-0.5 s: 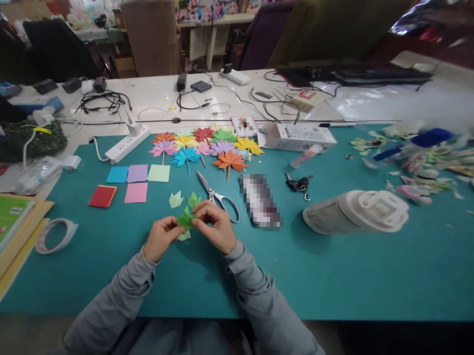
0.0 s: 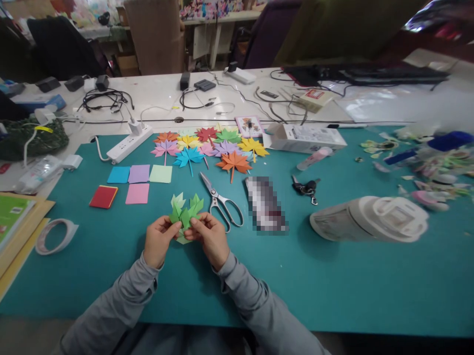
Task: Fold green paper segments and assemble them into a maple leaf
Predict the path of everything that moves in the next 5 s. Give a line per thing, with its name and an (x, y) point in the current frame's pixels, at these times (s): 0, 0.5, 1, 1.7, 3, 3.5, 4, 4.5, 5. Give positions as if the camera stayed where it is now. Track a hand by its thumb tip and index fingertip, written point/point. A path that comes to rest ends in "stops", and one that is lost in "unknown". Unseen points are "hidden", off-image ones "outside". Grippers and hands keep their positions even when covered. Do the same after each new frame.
green folded paper segment: (177, 216) (176, 218) (177, 219) (179, 221) (202, 222) (200, 221) stops
green folded paper segment: (189, 215) (188, 217) (192, 219) (194, 219) (215, 219) (212, 219) (214, 217) (210, 221) (210, 222)
pale green folded paper segment: (178, 201) (178, 201) (178, 201) (178, 201) (178, 201) (179, 206) (187, 214) (188, 219) (190, 221)
left hand: (182, 222)/(177, 224) (185, 227)/(179, 224) (184, 227)/(181, 225) (188, 231)/(185, 232) (171, 203)/(170, 201) (172, 201)/(171, 202) (183, 214)/(173, 213) (194, 223)/(186, 220) (198, 228)/(191, 222)
right hand: (190, 217)/(195, 221) (189, 218)/(195, 224) (184, 226)/(188, 224) (186, 223)/(189, 228) (204, 222)/(208, 228) (203, 222)/(206, 227) (202, 218)/(205, 221) (198, 224)/(202, 228) (197, 226)/(204, 227)

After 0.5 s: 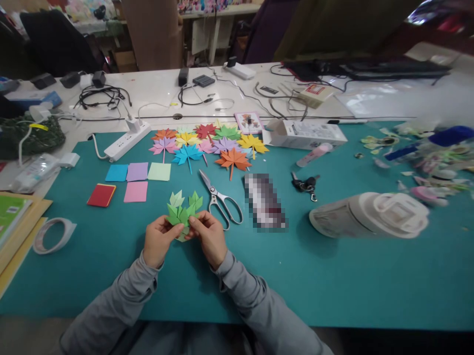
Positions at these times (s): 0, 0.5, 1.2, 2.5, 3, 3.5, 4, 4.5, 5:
green folded paper segment: (175, 216) (176, 217) (178, 218) (201, 220) (199, 218) (201, 215) (199, 215) stops
green folded paper segment: (187, 215) (191, 216) (194, 217) (215, 217) (212, 217) (214, 215) (210, 219) stops
pale green folded paper segment: (176, 199) (176, 199) (176, 199) (176, 199) (178, 203) (186, 211) (187, 217) (189, 219) (185, 220)
left hand: (184, 225)/(178, 222) (183, 225)/(180, 223) (187, 228)/(184, 230) (170, 201)/(169, 199) (171, 199)/(170, 200) (182, 211)/(172, 211) (193, 221)/(185, 217) (197, 225)/(190, 219) (197, 222)/(192, 221)
right hand: (188, 216)/(194, 222) (182, 223)/(187, 222) (185, 221)/(188, 226) (203, 220)/(207, 226) (202, 219)/(205, 225) (201, 215)/(204, 219) (197, 222)/(201, 225) stops

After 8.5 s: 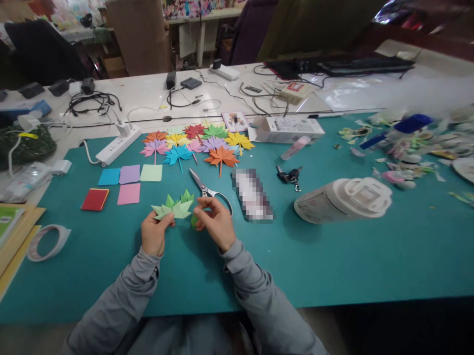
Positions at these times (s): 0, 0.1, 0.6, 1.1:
right hand: (193, 209)/(197, 205) (205, 206)/(206, 207) (204, 223)/(205, 223) (188, 219)/(198, 219)

